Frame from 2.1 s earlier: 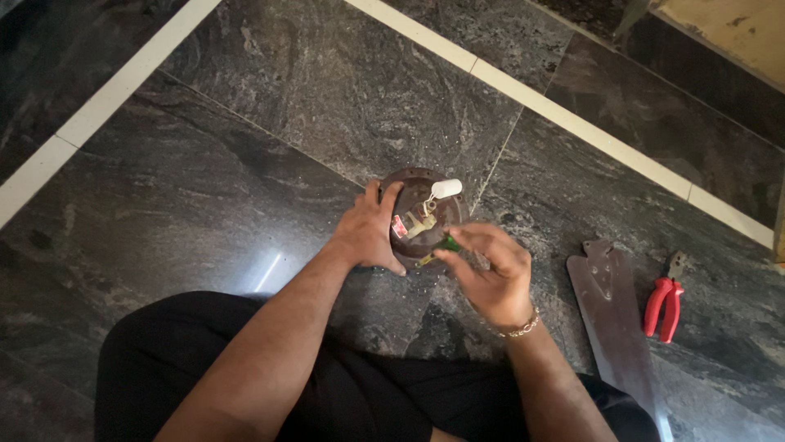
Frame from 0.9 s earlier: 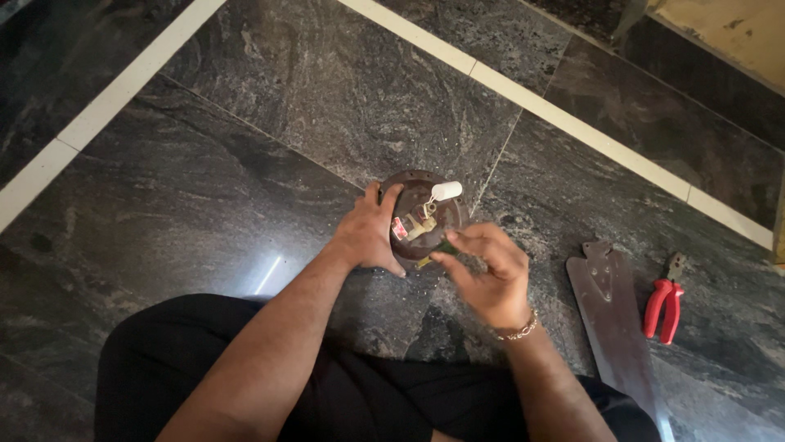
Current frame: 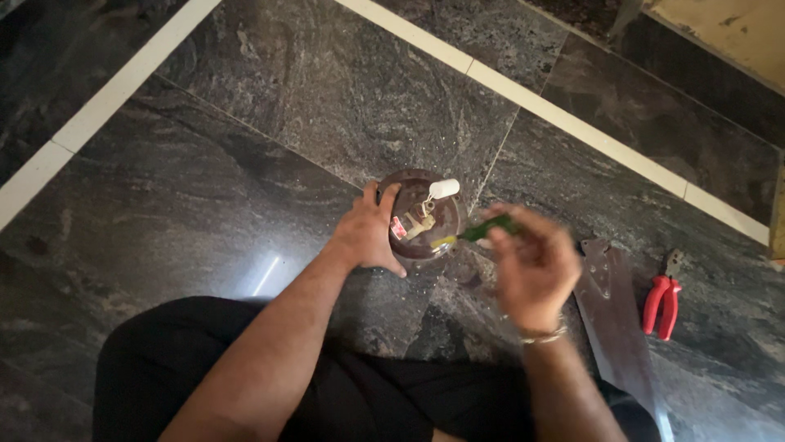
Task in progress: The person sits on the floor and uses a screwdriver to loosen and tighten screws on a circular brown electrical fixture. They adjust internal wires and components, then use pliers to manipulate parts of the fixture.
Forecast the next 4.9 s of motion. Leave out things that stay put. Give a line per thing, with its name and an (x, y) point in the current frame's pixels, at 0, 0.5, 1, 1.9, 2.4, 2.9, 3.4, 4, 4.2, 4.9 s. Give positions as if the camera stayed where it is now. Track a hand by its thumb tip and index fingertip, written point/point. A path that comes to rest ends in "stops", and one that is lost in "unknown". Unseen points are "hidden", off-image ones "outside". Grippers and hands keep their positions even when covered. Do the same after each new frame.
green-handled screwdriver: (467, 235) (449, 310) stops
left hand: (400, 278)/(394, 183) (416, 276)/(396, 182) (426, 265)/(410, 195) (404, 239)/(410, 190) (403, 227)/(403, 176) (406, 234)/(407, 185) (404, 234)/(407, 189) (406, 236)/(408, 187) stops
right hand: (497, 223)/(511, 208) (474, 265)/(484, 268) (495, 246)/(502, 237) (489, 218)/(490, 215) (481, 232)/(484, 227) (470, 240)/(474, 246) (462, 244)/(471, 252) (461, 252)/(459, 245) (458, 252)/(460, 246) (456, 250)/(464, 249)

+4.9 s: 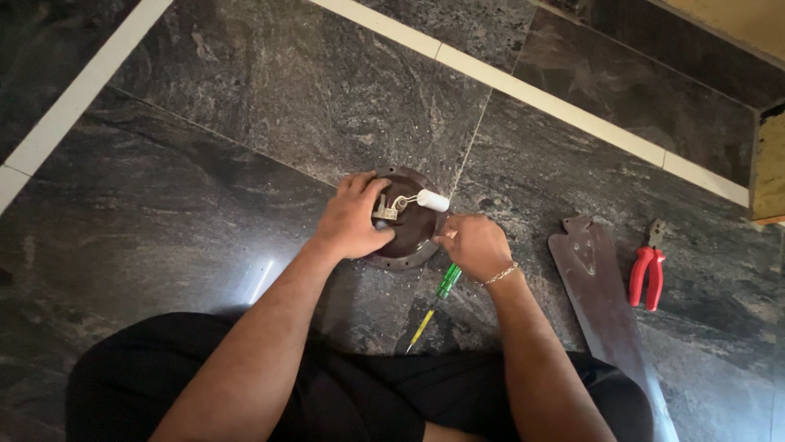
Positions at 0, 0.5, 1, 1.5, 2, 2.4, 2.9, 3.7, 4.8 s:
green-handled screwdriver: (437, 302) (437, 302) (469, 234) (468, 214) (461, 216) (461, 212) (465, 210) (462, 211) (456, 214)
left hand: (389, 233)/(385, 180) (397, 257)/(385, 173) (400, 260)/(407, 180) (400, 251)/(408, 186) stops
right hand: (437, 240)/(445, 238) (447, 257)/(470, 249) (496, 221)/(511, 197) (493, 212)/(518, 200) (490, 210)/(506, 194) (480, 207)/(509, 179) (485, 210)/(506, 179) (479, 215)/(500, 181) (474, 210)/(479, 199)

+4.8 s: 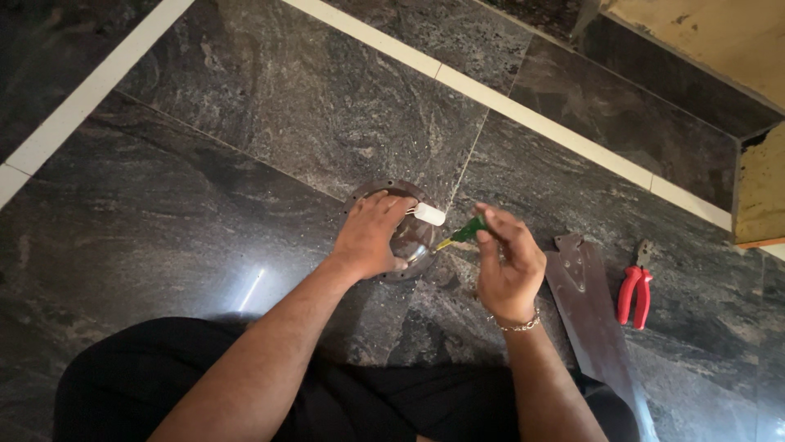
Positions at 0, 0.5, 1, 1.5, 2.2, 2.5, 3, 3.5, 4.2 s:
right hand: (479, 229)/(485, 219) (478, 232)/(487, 227) (478, 232)/(487, 229) (475, 233)/(485, 225) (479, 227)/(486, 216) (475, 228)/(487, 211) (481, 226)/(490, 211) (474, 227)/(485, 213) (463, 230)/(474, 217)

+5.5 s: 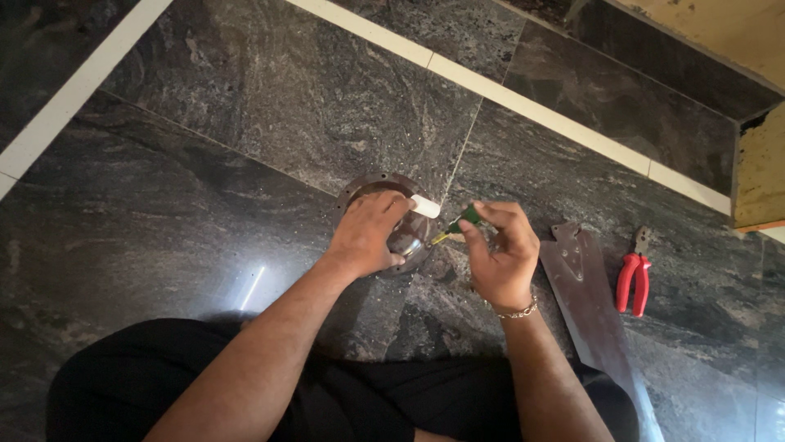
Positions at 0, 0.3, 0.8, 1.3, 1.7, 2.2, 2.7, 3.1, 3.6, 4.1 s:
left hand: (401, 266)/(411, 203) (402, 266)/(412, 203) (401, 265)/(411, 204) (399, 264)/(412, 204) (401, 266)/(411, 203) (400, 263)/(414, 202) (402, 268)/(412, 206) (399, 275)/(413, 204) (398, 281)/(412, 205) (397, 283)/(412, 206)
right hand: (464, 221)/(475, 210) (465, 221)/(472, 204) (459, 223)/(466, 203) (454, 229)/(466, 207) (460, 224)/(463, 201) (459, 227)/(467, 204) (456, 232)/(461, 203) (452, 235)/(456, 206) (459, 227)/(470, 203) (454, 225)/(471, 202)

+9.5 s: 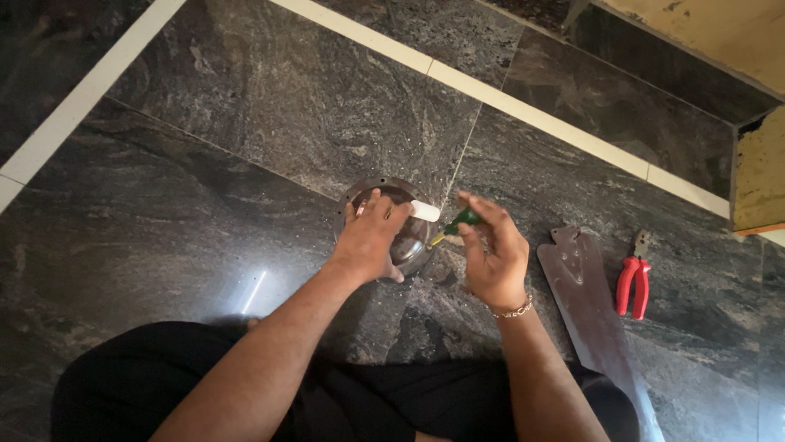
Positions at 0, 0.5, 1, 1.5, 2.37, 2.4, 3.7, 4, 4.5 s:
right hand: (461, 224)/(471, 201) (459, 225)/(459, 198) (451, 223)/(463, 204) (460, 225)/(466, 194) (455, 230)/(458, 200) (455, 229)/(459, 200) (451, 233)/(445, 209) (461, 225)/(469, 200) (457, 227)/(460, 194)

